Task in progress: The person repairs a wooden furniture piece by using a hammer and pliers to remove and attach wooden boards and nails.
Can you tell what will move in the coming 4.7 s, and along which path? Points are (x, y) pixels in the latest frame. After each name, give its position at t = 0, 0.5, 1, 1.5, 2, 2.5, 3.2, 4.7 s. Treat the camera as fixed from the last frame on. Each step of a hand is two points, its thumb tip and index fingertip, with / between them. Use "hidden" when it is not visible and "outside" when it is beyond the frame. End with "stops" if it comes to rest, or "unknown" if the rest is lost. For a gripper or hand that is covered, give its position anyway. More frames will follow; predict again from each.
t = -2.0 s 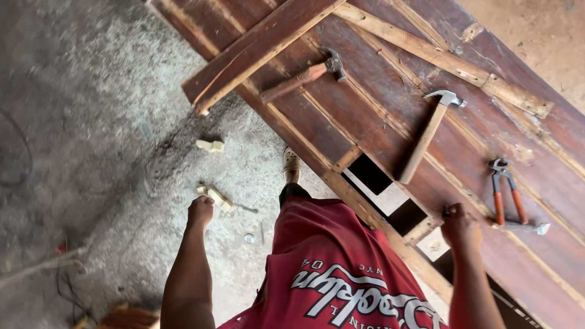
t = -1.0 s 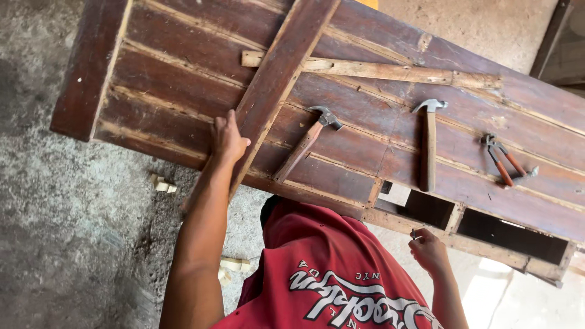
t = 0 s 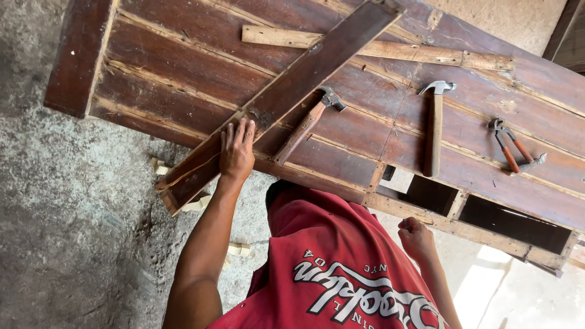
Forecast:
dark reddish-brown wooden plank: (279, 99) (381, 150) (446, 229) (447, 222) (436, 213) (432, 217) (429, 217) (438, 194)
small dark marker pen: (424, 227) (445, 225) (495, 262) (483, 256) (472, 256) (517, 280) (533, 262) (551, 281)
left hand: (248, 144)/(252, 121) (317, 175)/(334, 158) (402, 213)/(406, 204) (410, 206)/(418, 188) (396, 219)/(424, 196) (394, 221)/(417, 198) (394, 223)/(417, 198) (424, 184)/(422, 178)
right hand: (403, 231)/(402, 229) (433, 223)/(434, 212) (494, 252)/(489, 256) (481, 246)/(477, 249) (469, 250)/(461, 249) (518, 273)/(512, 267) (533, 257)/(533, 256) (550, 275)/(550, 274)

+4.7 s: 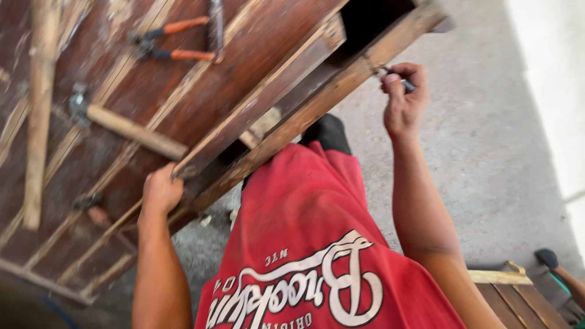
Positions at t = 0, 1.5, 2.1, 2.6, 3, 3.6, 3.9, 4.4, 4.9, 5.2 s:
dark reddish-brown wooden plank: (224, 137) (239, 143) (258, 153) (267, 154) (272, 152) (275, 153) (273, 161) (264, 162) (265, 169) (266, 160)
small dark marker pen: (400, 80) (386, 85) (406, 80) (390, 57) (388, 56) (393, 55) (381, 69) outside outside outside
left hand: (178, 180)/(180, 168) (205, 174)/(197, 182) (225, 174)/(215, 180) (240, 175)/(230, 178) (244, 175)/(235, 179) (245, 176)/(238, 178) (245, 180)/(238, 181) (233, 184)/(229, 186) (236, 191)/(232, 194) (235, 190)/(232, 193)
right hand: (391, 75)/(394, 71) (382, 80)/(383, 72) (401, 72)/(402, 66) (386, 47)/(388, 45) (382, 46)/(386, 44) (385, 44)/(387, 45) (378, 55)/(378, 57) outside outside outside

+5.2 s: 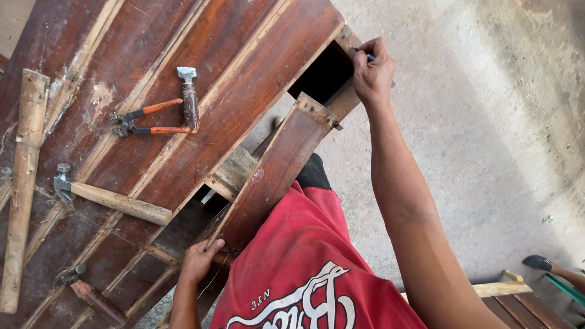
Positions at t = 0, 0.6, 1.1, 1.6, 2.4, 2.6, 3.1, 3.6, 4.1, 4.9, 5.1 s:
dark reddish-brown wooden plank: (249, 212) (224, 227) (125, 272) (46, 316) (43, 300) stops
small dark marker pen: (366, 55) (346, 266) (293, 303) (213, 223) (108, 254) stops
orange-handled pincer pliers: (149, 120) (149, 120) (149, 120) (149, 120) (164, 102) (157, 102) (289, 122) (403, 47) (383, 47) (385, 50) (383, 54)
left hand: (221, 244)/(219, 246) (203, 258)/(200, 260) (133, 306)/(138, 302) outside (129, 308)/(127, 304) (176, 283)/(173, 280) (252, 237)/(250, 233) (200, 168)/(199, 161) (216, 167)/(189, 162) (235, 166)/(193, 153) (234, 167)/(193, 152)
right hand: (360, 54)/(362, 55) (360, 303)/(356, 294) outside/(298, 328) (225, 258)/(223, 241) (187, 125)/(154, 94) (170, 113)/(158, 96) (311, 138)/(298, 128) (419, 65)/(413, 53) (393, 60)/(399, 61) (400, 67)/(402, 63) (395, 73)/(398, 70)

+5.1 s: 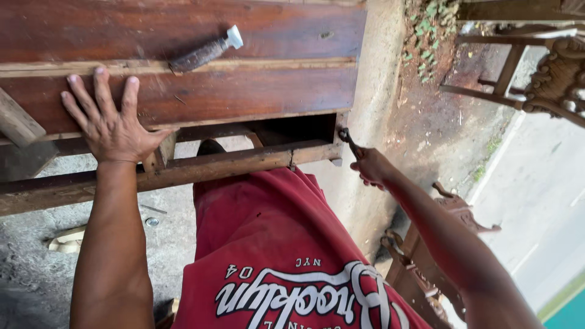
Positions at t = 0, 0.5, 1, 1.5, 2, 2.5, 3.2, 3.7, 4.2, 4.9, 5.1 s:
orange-handled pincer pliers: (353, 146) (354, 153) (353, 186) (374, 144) (248, 174) (315, 178) (355, 147) (353, 142) (350, 142) (376, 164) (359, 155)
left hand: (166, 130)/(133, 83) (168, 130)/(129, 82) (176, 138)/(133, 81) (167, 166)/(132, 155) (189, 163)/(199, 152) (135, 104)/(134, 107) (133, 125)/(54, 74) (142, 137)/(53, 72) (141, 135)/(51, 71) (210, 136)/(195, 119) (323, 165)/(321, 163)
right hand: (351, 164)/(353, 163) (361, 175)/(354, 160) (359, 205)/(354, 190) (358, 159)/(360, 146) (265, 208)/(246, 185) (312, 202)/(308, 178) (360, 149)/(352, 146) (357, 157)/(347, 140) (356, 165)/(345, 141) (368, 189)/(370, 166) (360, 177)/(359, 162)

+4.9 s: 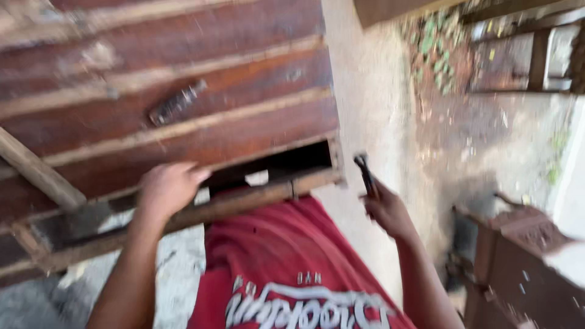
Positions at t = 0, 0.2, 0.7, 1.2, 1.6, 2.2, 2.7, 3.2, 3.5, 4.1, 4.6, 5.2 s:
orange-handled pincer pliers: (367, 178) (349, 173) (350, 158) (351, 146) (348, 146) (356, 150) (358, 156) (360, 162) (251, 109) (170, 112) stops
claw hammer with light wooden handle: (29, 164) (29, 164) (29, 164) (29, 164) (29, 164) (29, 164) (29, 164) (29, 164) (29, 164) (9, 151) (220, 208) (361, 172)
left hand: (203, 180)/(192, 169) (313, 189)/(315, 187) (354, 159)/(368, 170) (348, 149)/(365, 154) (324, 181)/(321, 168) (274, 203)/(275, 189) (281, 195)/(281, 188) (270, 201)/(273, 185) (231, 191)/(220, 170) (64, 174)/(27, 165) (202, 242)/(214, 214) (262, 207)/(260, 182)
right hand: (366, 205)/(365, 181) (355, 195)/(353, 179) (360, 180)/(358, 169) (353, 165)/(354, 155) (351, 149)/(363, 137) (370, 153)/(373, 147) (381, 140)/(379, 135) (361, 177)/(362, 166) (268, 124)/(257, 102) (174, 175)/(162, 155) (207, 207)/(207, 176) (349, 179)/(362, 160)

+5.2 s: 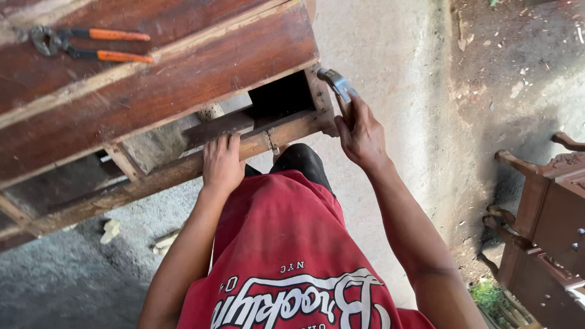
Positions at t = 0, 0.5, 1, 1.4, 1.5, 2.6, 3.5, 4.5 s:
claw hammer with light wooden handle: (346, 108) (343, 111) (334, 104) (347, 126) (343, 125) (217, 227) (180, 192) (194, 186)
left hand: (244, 160)/(237, 132) (240, 160)/(236, 134) (239, 161)/(237, 134) (237, 154)/(235, 127) (237, 155)/(234, 128) (133, 208)/(101, 188) (148, 192)/(114, 181) (150, 192)/(115, 181)
right hand: (338, 119)/(353, 92) (338, 114)/(352, 87) (335, 116)/(346, 96) (344, 131)/(349, 107) (344, 132)/(348, 111) (227, 219)/(232, 191) (216, 181)/(209, 163) (244, 183)/(222, 155)

